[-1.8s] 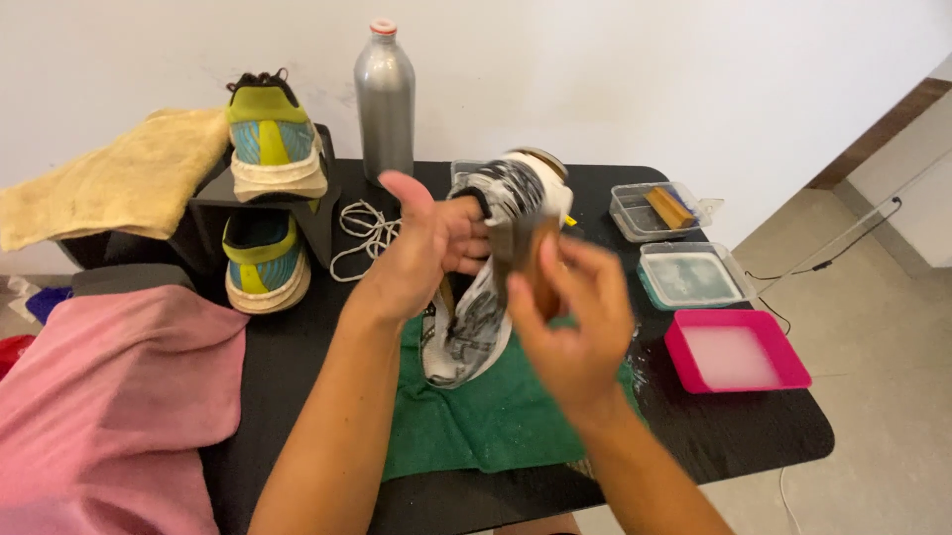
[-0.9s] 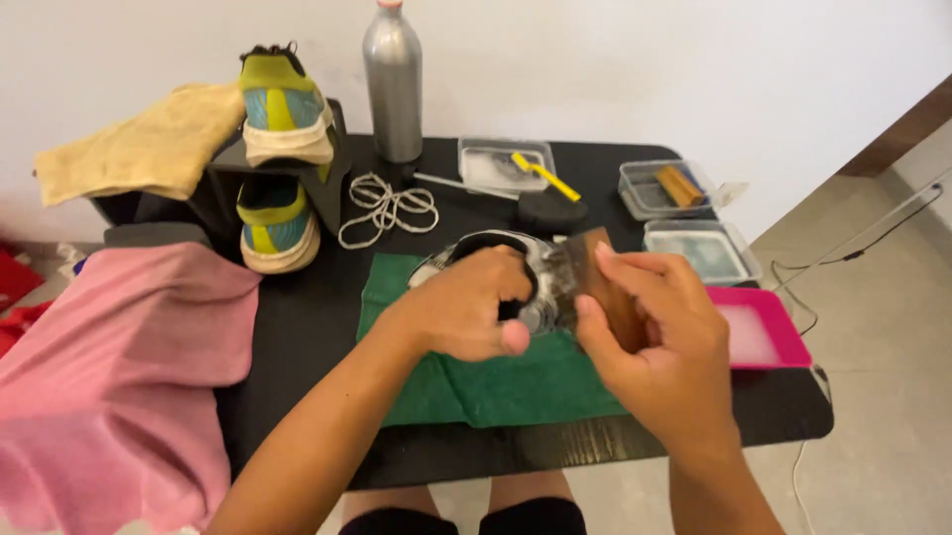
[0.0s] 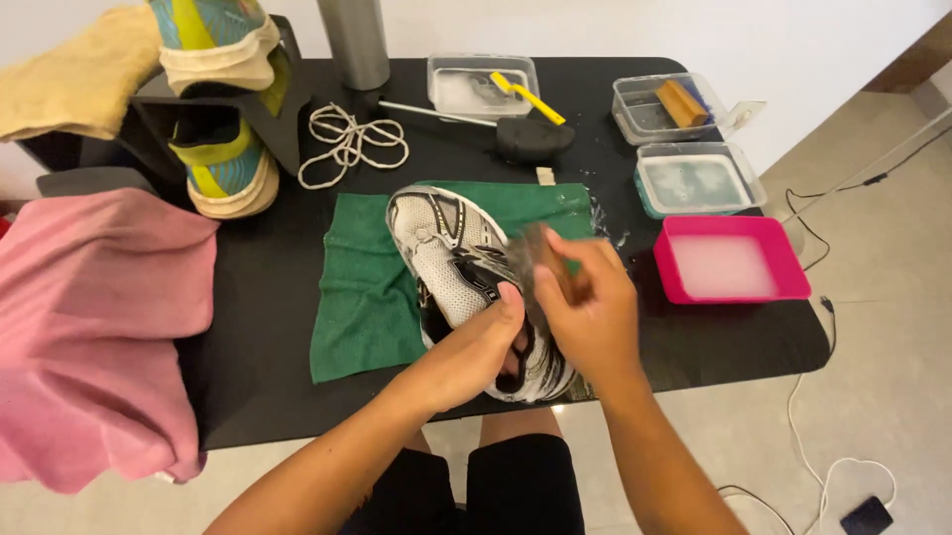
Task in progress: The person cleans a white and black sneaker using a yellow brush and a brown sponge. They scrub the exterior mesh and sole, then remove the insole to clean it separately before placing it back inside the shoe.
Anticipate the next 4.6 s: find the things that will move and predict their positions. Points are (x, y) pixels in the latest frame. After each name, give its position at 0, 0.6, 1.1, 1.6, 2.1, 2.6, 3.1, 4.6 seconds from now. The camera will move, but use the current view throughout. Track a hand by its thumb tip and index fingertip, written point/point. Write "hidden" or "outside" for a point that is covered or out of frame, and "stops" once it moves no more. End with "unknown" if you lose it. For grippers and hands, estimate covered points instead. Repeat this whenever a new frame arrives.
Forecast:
white and black sneaker: (473, 285) (458, 286) (450, 286) (447, 295) (460, 291) (472, 283) (496, 293) (493, 298)
brown wooden scrub brush: (543, 265) (515, 280) (499, 278) (481, 260) (393, 197) (422, 209) (448, 206) (437, 213)
left hand: (511, 279)/(540, 323) (513, 333)/(491, 358) (490, 343)/(481, 361) (487, 351)/(458, 384) (512, 338)/(492, 359) (537, 326)/(509, 341) (397, 270)/(383, 253) (424, 264)/(438, 233)
right hand: (543, 268)/(551, 243) (511, 285)/(500, 254) (501, 291)/(485, 247) (485, 278)/(457, 233) (404, 215)/(370, 198) (440, 223)/(403, 212) (456, 227)/(434, 169) (435, 237)/(423, 200)

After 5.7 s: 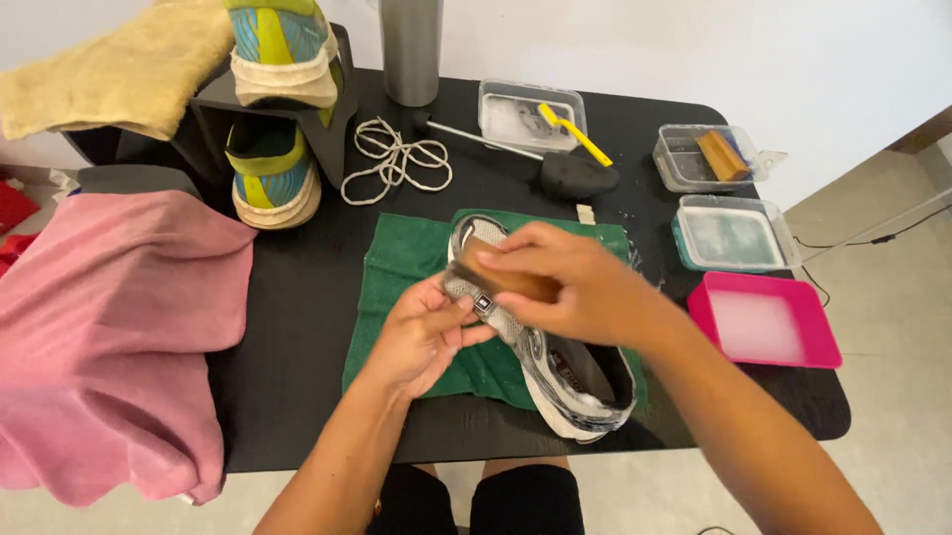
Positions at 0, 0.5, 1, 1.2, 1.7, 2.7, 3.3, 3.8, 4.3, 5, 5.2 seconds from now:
white and black sneaker: (543, 345) (537, 329) (540, 325) (538, 331) (532, 325) (532, 327) (531, 331) (540, 330) (550, 324) (549, 315) (547, 316)
brown wooden scrub brush: (503, 276) (533, 248) (611, 272) (566, 214) (515, 207) (478, 205) (506, 254) (584, 279) (603, 274) (760, 209) (731, 222)
left hand: (476, 296)/(490, 273) (458, 280)/(435, 230) (501, 189)/(511, 190) (484, 205)/(495, 202) (457, 182)/(486, 191) (405, 166)/(492, 170) (433, 174)/(467, 187) (530, 291)/(520, 297) (517, 321)/(542, 271) (532, 342)/(580, 293) (521, 357)/(586, 288)
right hand: (501, 297)/(479, 260) (528, 262)/(513, 225) (603, 301)/(634, 228) (554, 238)/(573, 167) (502, 235)/(517, 173) (469, 222)/(463, 163) (507, 274)/(486, 235) (577, 304)/(573, 271) (592, 297)/(591, 257) (758, 221)/(766, 189) (739, 236)/(731, 206)

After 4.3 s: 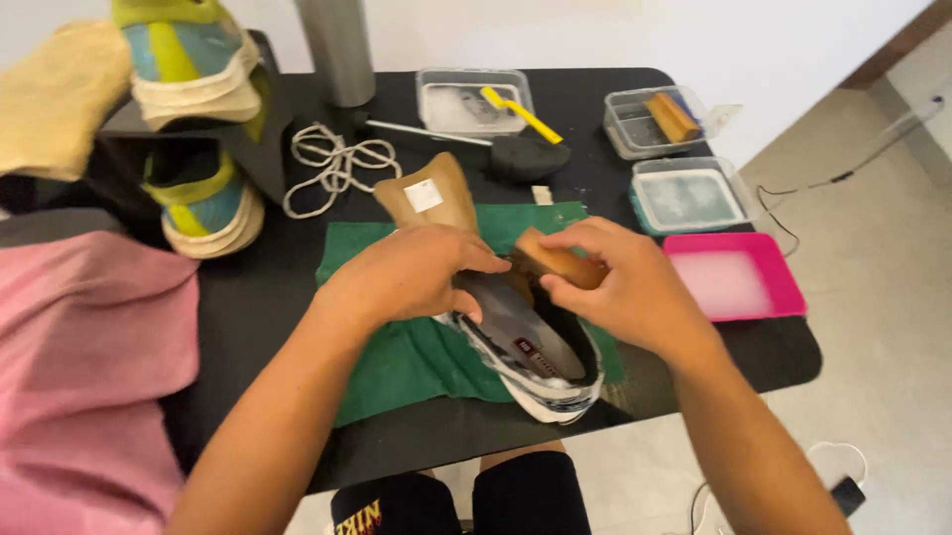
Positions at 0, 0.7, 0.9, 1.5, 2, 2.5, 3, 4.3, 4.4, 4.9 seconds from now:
white and black sneaker: (513, 320) (512, 310) (510, 310) (511, 310) (514, 313) (502, 315) (494, 319) (494, 302) stops
brown wooden scrub brush: (558, 262) (710, 171) (686, 186) (712, 170) (663, 207) (541, 303) (524, 289) (524, 317) (530, 324) (525, 314)
left hand: (478, 321)/(499, 266) (498, 340)/(541, 282) (489, 357)/(547, 276) (499, 353)/(542, 272) (507, 338)/(542, 270) (495, 342)/(544, 260) (489, 347)/(531, 267) (491, 349)/(542, 257) stops
right hand: (550, 287)/(544, 246) (710, 183)/(713, 150) (695, 200)/(684, 170) (705, 181)/(717, 151) (672, 204)/(675, 180) (567, 330)/(527, 314) (563, 311)/(539, 314) (524, 311)/(505, 309) (537, 327)/(530, 329) (529, 338)/(500, 299)

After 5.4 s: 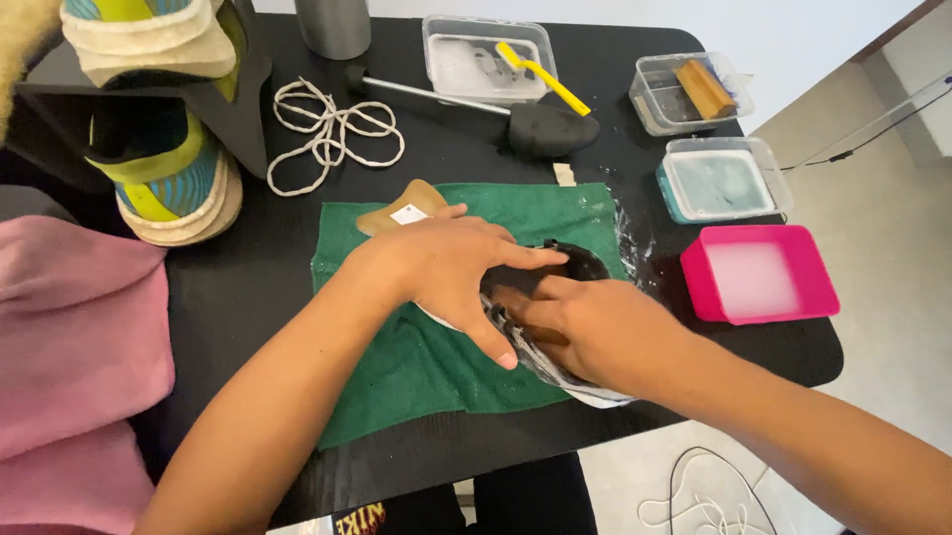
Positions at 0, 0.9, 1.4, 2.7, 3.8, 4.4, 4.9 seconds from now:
white and black sneaker: (513, 305) (513, 315) (501, 317) (523, 303) (547, 297) (485, 306) (464, 306)
brown wooden scrub brush: (533, 321) (509, 293) (515, 279) (567, 258) (647, 263) (538, 218) (484, 240)
left hand: (513, 368)/(566, 261) (407, 303)/(414, 220) (453, 319)/(467, 215) (457, 310)/(457, 220) (599, 247)/(580, 237) (525, 221)/(482, 221) (463, 218)/(470, 188)
right hand: (532, 342)/(496, 305) (507, 319)/(478, 314) (547, 307)/(526, 307) (619, 282)/(609, 279) (690, 298)/(663, 267) (581, 235)/(569, 234) (516, 265)/(483, 258)

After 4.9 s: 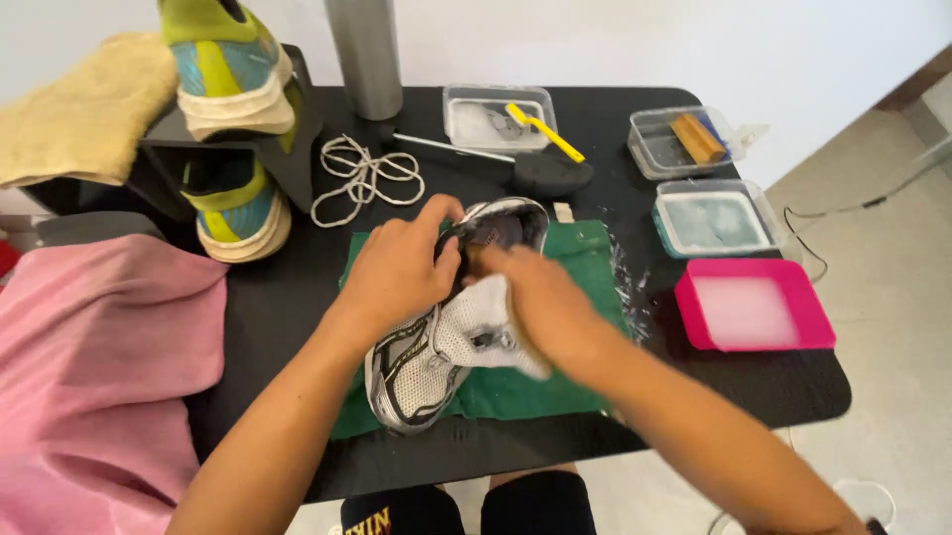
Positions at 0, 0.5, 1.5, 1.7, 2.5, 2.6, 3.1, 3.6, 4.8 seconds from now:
white and black sneaker: (454, 315) (406, 312) (408, 320) (412, 319) (419, 312) (421, 315) (424, 310) (433, 302) (431, 311)
brown wooden scrub brush: (479, 265) (433, 298) (445, 282) (456, 258) (508, 135) (519, 104) (470, 120) (489, 124) (489, 124)
left hand: (454, 242)/(462, 218) (419, 387)/(420, 226) (411, 272)/(418, 227) (408, 273)/(416, 230) (399, 274)/(418, 236) (399, 273)/(418, 238) (406, 276)/(423, 239) (408, 276)/(426, 238) (414, 279)/(385, 304)
right hand: (500, 283)/(474, 278) (431, 349)/(446, 288) (433, 329)/(455, 268) (463, 280)/(469, 221) (500, 144)/(501, 98) (498, 117)/(524, 71) (452, 136)/(486, 107) (535, 140)/(548, 121) (569, 137)/(572, 130)

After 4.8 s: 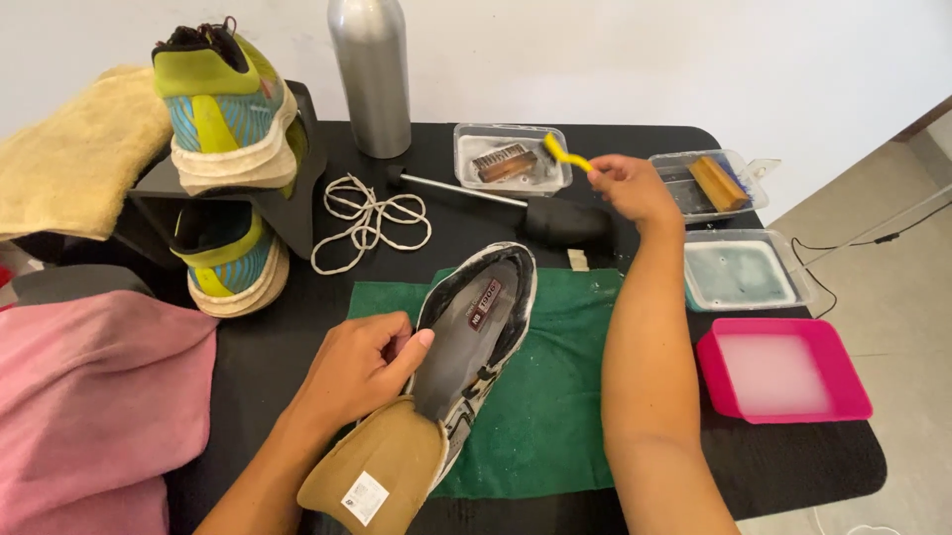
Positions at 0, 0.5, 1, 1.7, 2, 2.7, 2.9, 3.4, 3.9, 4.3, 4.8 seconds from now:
white and black sneaker: (443, 372) (442, 366) (444, 378) (495, 366) (524, 357) (492, 399) (489, 399) (488, 385) (475, 386) (471, 378) (477, 377)
yellow long-handled brush: (577, 160) (604, 128) (747, 228) (827, 405) (827, 396) (825, 369) (807, 345) (475, 372) (446, 367) (434, 298) (436, 307)
left hand: (425, 336)/(393, 362) (407, 320)/(387, 352) (401, 359)/(445, 319) (449, 340)/(466, 329) (462, 322)/(464, 313) (463, 333)/(400, 370) (445, 340)/(405, 360) (446, 336)/(434, 357) (438, 341)/(415, 264) stops
right hand: (587, 175)/(589, 167) (613, 143)/(605, 139) (750, 234)/(734, 248) (824, 405)/(813, 389) (831, 400)/(824, 385) (856, 390)/(842, 374) (838, 370)/(826, 352) (535, 369)/(516, 347) (500, 376)/(498, 374) (480, 316)/(486, 322) (476, 323)/(474, 322)

